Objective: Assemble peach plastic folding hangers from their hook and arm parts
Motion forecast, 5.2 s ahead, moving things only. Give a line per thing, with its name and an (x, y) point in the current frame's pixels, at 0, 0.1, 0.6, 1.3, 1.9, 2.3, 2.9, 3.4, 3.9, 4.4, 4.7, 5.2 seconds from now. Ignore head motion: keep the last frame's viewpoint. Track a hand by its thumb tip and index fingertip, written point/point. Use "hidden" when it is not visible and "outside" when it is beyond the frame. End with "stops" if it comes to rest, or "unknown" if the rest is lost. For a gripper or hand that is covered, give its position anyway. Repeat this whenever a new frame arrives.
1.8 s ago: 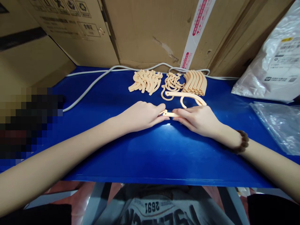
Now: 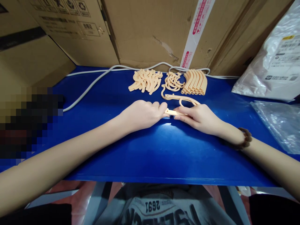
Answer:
peach folding hanger body with hook: (192, 100) (192, 100) (193, 100) (192, 100) (193, 99) (194, 98) (194, 98) (199, 97) (203, 102) (203, 102) (202, 102) (195, 104)
short peach hanger arm extension: (165, 111) (166, 111) (165, 111) (166, 113) (165, 114) (163, 115) (161, 118) (167, 118) (169, 128) (161, 120) stops
left hand: (169, 113)/(156, 112) (168, 114)/(156, 112) (167, 114)/(156, 112) (169, 115)/(155, 113) (166, 115)/(157, 115) (166, 116)/(157, 116) (164, 120)/(156, 117) (165, 122)/(159, 122) (166, 130)/(161, 130) (165, 127)/(156, 124) (169, 129)/(160, 121) (167, 122)/(158, 122)
right hand: (175, 117)/(172, 114) (176, 117)/(172, 114) (176, 118)/(173, 113) (176, 118)/(171, 114) (176, 118)/(171, 114) (177, 118)/(172, 114) (176, 120)/(172, 115) (175, 122)/(170, 118) (170, 130)/(174, 128) (173, 127)/(175, 125) (174, 125)/(175, 122) (175, 123)/(174, 120)

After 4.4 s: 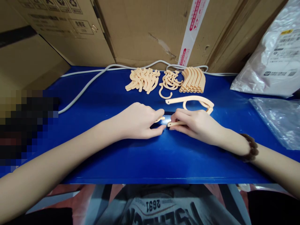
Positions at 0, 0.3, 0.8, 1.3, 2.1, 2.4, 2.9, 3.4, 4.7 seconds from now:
peach folding hanger body with hook: (202, 100) (201, 100) (193, 102) (197, 97) (197, 96) (198, 96) (196, 98) (194, 101) (198, 95)
short peach hanger arm extension: (159, 119) (159, 122) (159, 120) (155, 107) (164, 114) (160, 113) (164, 115) (165, 115) (161, 118)
left hand: (163, 126)/(154, 123) (167, 129)/(158, 120) (166, 121)/(156, 122) (164, 112)/(157, 107) (167, 108)/(161, 120) (170, 118)/(159, 121) (166, 117)/(157, 115) (166, 117)/(156, 116) (168, 119)/(158, 117)
right hand: (172, 126)/(174, 124) (173, 124)/(174, 121) (174, 123)/(173, 119) (174, 119)/(173, 114) (175, 117)/(179, 116) (174, 118)/(178, 117) (173, 118)/(178, 118) (174, 119)/(177, 119) (173, 118)/(176, 116)

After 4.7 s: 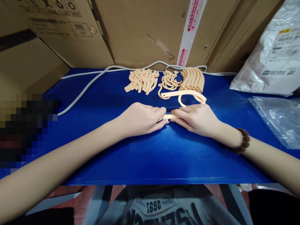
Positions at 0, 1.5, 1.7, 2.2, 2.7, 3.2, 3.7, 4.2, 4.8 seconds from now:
peach folding hanger body with hook: (197, 95) (180, 118) (180, 119) (180, 115) (180, 116) (180, 117) (180, 117) (180, 117) (176, 118)
short peach hanger arm extension: (160, 119) (135, 111) (128, 100) (142, 94) (159, 94) (164, 104) (170, 113) (162, 112) (161, 106)
left hand: (167, 119)/(158, 118) (147, 118)/(152, 117) (148, 114)/(157, 114) (151, 100)/(154, 99) (150, 102)/(158, 97) (151, 106)/(161, 101) (168, 118)/(163, 109) (167, 119)/(163, 112) (169, 117)/(164, 104)
right hand: (172, 119)/(175, 116) (180, 105)/(176, 102) (180, 105)/(176, 101) (183, 102)/(180, 99) (183, 102)/(180, 100) (182, 102)/(180, 100) (185, 101)/(181, 99) (185, 101)/(179, 99) (178, 109)/(175, 108)

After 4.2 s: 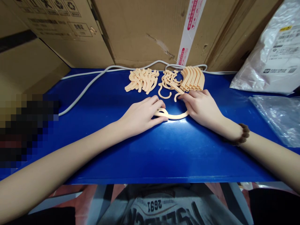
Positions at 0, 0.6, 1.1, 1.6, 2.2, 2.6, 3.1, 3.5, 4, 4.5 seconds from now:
peach folding hanger body with hook: (180, 116) (176, 117) (174, 116) (162, 126) (158, 122) (157, 121) (153, 121) stops
short peach hanger arm extension: (163, 111) (162, 105) (163, 104) hidden hidden hidden hidden hidden hidden hidden
short peach hanger arm extension: hidden hidden hidden hidden hidden hidden hidden (133, 81) (135, 79) (134, 71)
left hand: (168, 118)/(163, 111) (169, 117)/(165, 103) (169, 115)/(159, 102) (166, 111)/(164, 102) (163, 109)/(166, 107) (157, 107)/(162, 108) (152, 97)/(154, 99) (144, 94)/(135, 95) (139, 91)/(135, 90) (131, 75)/(127, 79)
right hand: (185, 100)/(180, 99) (178, 108)/(176, 107) (174, 113)/(177, 111) (172, 127)/(169, 120) (172, 122)/(173, 113) (174, 121)/(175, 119) (173, 125)/(172, 121) stops

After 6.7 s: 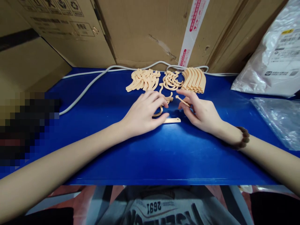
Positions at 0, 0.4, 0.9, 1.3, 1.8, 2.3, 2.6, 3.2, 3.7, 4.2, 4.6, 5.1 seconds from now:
peach folding hanger body with hook: (162, 116) (164, 119) (165, 114) (165, 114) (166, 114) (170, 116) (170, 116) (171, 117) (171, 117) (171, 118) (172, 119) (173, 120)
short peach hanger arm extension: (183, 101) (182, 104) (184, 104) (183, 109) (186, 111) (185, 113) (184, 114) (183, 115) (184, 116) (185, 118) (189, 120) (190, 122)
left hand: (167, 114)/(166, 109) (169, 123)/(167, 121) (171, 117)/(166, 118) (171, 116)/(165, 118) (170, 116)/(169, 115) (171, 119)/(172, 118) (171, 120)/(172, 120) (172, 120)/(172, 120) (171, 120)/(171, 121) (171, 121)/(172, 121) (171, 122)/(171, 123) (171, 123)/(171, 124)
right hand: (183, 107)/(176, 92) (176, 107)/(180, 103) (185, 106)/(183, 109) (185, 111)/(186, 118) (181, 115)/(180, 115) (182, 116)/(181, 120) (184, 118)/(183, 119) (183, 120)/(185, 117) (183, 119)/(186, 117) (184, 121)/(185, 117) (183, 122)/(191, 122) (182, 123)/(195, 127)

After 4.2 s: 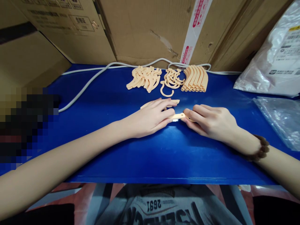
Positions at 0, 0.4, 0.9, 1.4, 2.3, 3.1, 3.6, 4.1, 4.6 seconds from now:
peach folding hanger body with hook: (172, 116) (173, 118) (174, 119) (174, 120) (174, 130) (163, 130) (162, 130) (160, 131) (163, 128)
short peach hanger arm extension: (187, 117) (191, 118) (192, 120) (191, 123) (193, 133) (192, 122) (187, 117) (165, 130) hidden
left hand: (173, 120)/(173, 120) (172, 121)/(172, 121) (173, 122)/(173, 122) (173, 124)/(174, 123) (174, 129)/(173, 126) (166, 117)/(174, 105) (167, 115)/(173, 105) (170, 116)/(172, 105) (170, 119)/(174, 109)
right hand: (185, 119)/(186, 115) (184, 120)/(192, 120) (183, 122)/(196, 126) (183, 124)/(195, 127) (182, 136)/(196, 136) (183, 135)/(183, 126) (183, 139)/(185, 120) (178, 146)/(170, 138) (183, 130)/(174, 127)

